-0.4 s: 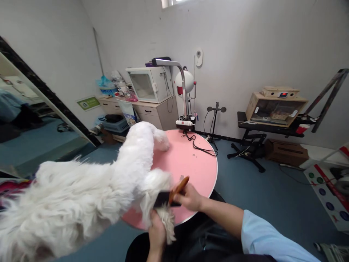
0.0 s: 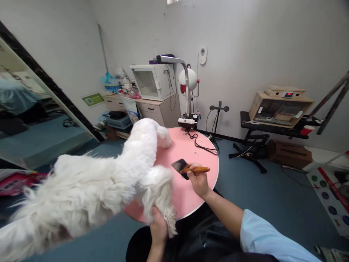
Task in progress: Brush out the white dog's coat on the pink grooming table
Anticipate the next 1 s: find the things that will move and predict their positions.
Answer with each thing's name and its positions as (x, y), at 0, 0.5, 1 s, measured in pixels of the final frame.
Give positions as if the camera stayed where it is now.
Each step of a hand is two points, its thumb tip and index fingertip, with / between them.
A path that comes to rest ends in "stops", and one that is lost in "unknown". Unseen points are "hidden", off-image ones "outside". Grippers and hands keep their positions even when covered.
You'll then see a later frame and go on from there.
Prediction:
slicker brush with wooden handle: (189, 169) (188, 169) (182, 171)
left hand: (155, 204)/(165, 210) (153, 207)/(161, 202) (149, 211)/(160, 202)

